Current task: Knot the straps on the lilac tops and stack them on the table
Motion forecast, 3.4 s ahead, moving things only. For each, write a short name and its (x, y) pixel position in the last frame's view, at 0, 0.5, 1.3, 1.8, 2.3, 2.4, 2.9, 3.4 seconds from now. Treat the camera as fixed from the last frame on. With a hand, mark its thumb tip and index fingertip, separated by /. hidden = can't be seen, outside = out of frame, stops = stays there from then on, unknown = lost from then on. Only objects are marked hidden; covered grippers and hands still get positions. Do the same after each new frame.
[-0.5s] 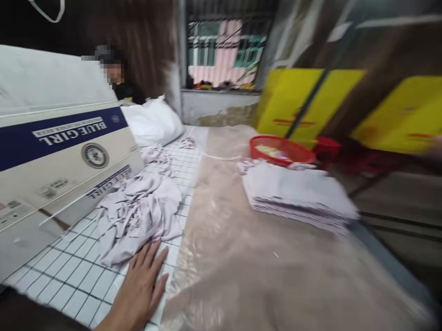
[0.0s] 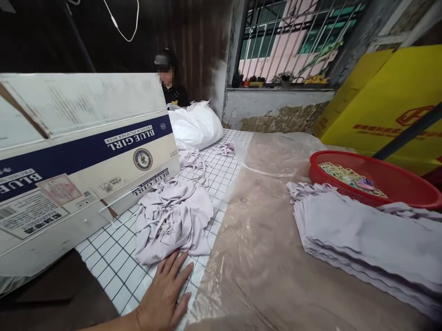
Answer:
lilac scalloped camisole top: hidden hidden hidden hidden (177, 240) (185, 242) (168, 270) (154, 275)
left hand: (182, 287)/(193, 262) (180, 302)/(189, 275) unknown

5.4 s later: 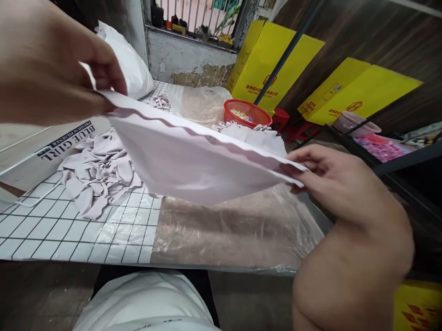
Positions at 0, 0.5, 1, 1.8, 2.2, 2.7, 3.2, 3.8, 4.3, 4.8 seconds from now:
lilac scalloped camisole top: (200, 158) (209, 118) (219, 75) (185, 223) (190, 226) (187, 224) (187, 220) (187, 223) (180, 224) (191, 224)

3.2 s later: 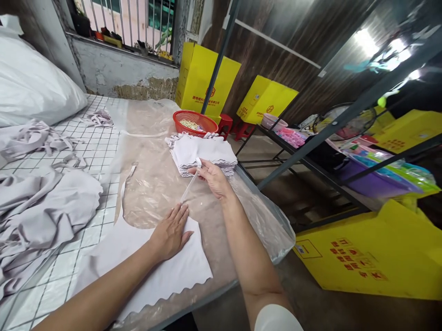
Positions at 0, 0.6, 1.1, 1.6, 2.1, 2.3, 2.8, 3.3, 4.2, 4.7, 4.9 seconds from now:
lilac scalloped camisole top: (146, 262) (145, 268) (139, 271) (149, 269) (156, 260) (153, 260) (149, 259) (148, 262) (145, 267) stops
left hand: (190, 230)/(189, 211) (188, 230)/(188, 211) (187, 230)/(186, 211) (186, 212)/(188, 210) (173, 200)/(170, 209) (170, 202)/(167, 215) (167, 204)/(168, 215) (162, 244)/(161, 239) (164, 240)/(166, 245) (163, 241)/(163, 246) (167, 238)/(166, 244)
right hand: (194, 169)/(192, 161) (200, 256)/(192, 253) (196, 293)/(187, 294) (191, 189)/(190, 181) (170, 201)/(162, 193) (167, 202)/(161, 197) (163, 203)/(166, 205) (170, 215)/(175, 219) (169, 234)/(174, 238) (165, 234)/(170, 240) (166, 232)/(171, 236)

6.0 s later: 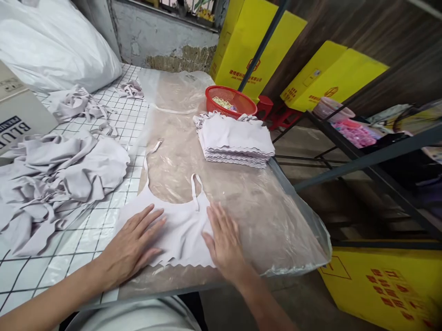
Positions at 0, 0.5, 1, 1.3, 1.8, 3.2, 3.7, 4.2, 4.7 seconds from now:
lilac scalloped camisole top: (173, 233) (173, 233) (173, 233) (171, 236) (152, 237) (159, 234) (155, 240) (151, 240) (156, 237)
left hand: (158, 242)/(168, 218) (161, 258)/(173, 228) (195, 248)/(202, 217) (167, 226)/(177, 204) (152, 215)/(161, 196) (143, 202)/(158, 193) (141, 191)/(144, 198) (144, 183)/(143, 186) (146, 199)/(144, 195)
right hand: (206, 226)/(207, 203) (212, 212)/(209, 208) (197, 177)/(199, 179) (172, 172)/(177, 174) (128, 187)/(126, 186) (167, 218)/(162, 211) (145, 206)/(149, 203) (143, 222)/(149, 224) (150, 203)/(152, 200)

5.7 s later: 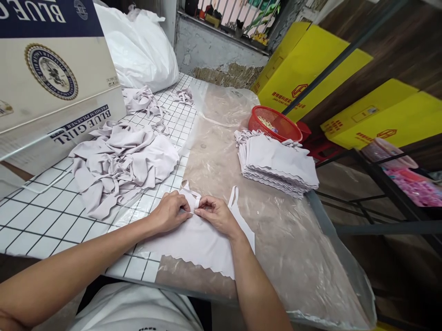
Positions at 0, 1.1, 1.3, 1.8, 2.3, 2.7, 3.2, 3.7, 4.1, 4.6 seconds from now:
lilac scalloped camisole top: (197, 239) (201, 238) (201, 238) (200, 238) (200, 238) (201, 237) (201, 238) (201, 230) (201, 230) (213, 238)
left hand: (190, 212)/(187, 215) (192, 213)/(187, 216) (191, 213)/(186, 216) (192, 211)/(184, 215) (192, 210)/(185, 213) (194, 208)/(185, 214) (191, 211)/(185, 215) (180, 230)/(188, 210) (178, 233)/(185, 211) (171, 207)/(160, 203)
right hand: (193, 211)/(198, 209) (197, 212)/(200, 211) (196, 212)/(199, 212) (191, 207)/(195, 206) (191, 205)/(196, 203) (193, 204)/(199, 196) (190, 167)/(192, 157) (205, 189)/(208, 174) (220, 230)/(223, 209) (243, 230)/(251, 236)

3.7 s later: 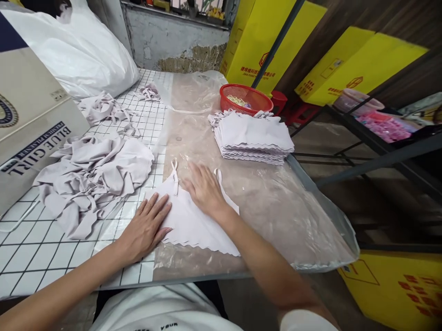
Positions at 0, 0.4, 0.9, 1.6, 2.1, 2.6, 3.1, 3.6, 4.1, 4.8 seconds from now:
lilac scalloped camisole top: (190, 221) (190, 221) (200, 224) (298, 200) (281, 207) stops
lilac scalloped camisole top: hidden hidden hidden hidden hidden (143, 176) (174, 215) (186, 156) (186, 212) (184, 227)
left hand: (169, 226)/(174, 205) (169, 230)/(172, 207) (157, 207)/(146, 206) (237, 190)/(240, 183) (230, 197)/(225, 181) (160, 202)/(165, 201) (183, 193)/(189, 178) (144, 135)/(143, 136) (179, 203)/(167, 202) (123, 239)/(156, 235)
right hand: (183, 181)/(185, 166) (209, 215)/(209, 195) (232, 209)/(240, 212) (300, 189)/(301, 185) (284, 188)/(284, 182) (182, 184)/(181, 183) (189, 188)/(192, 186) (216, 164)/(218, 164) (193, 200)/(201, 198) (243, 172)/(233, 172)

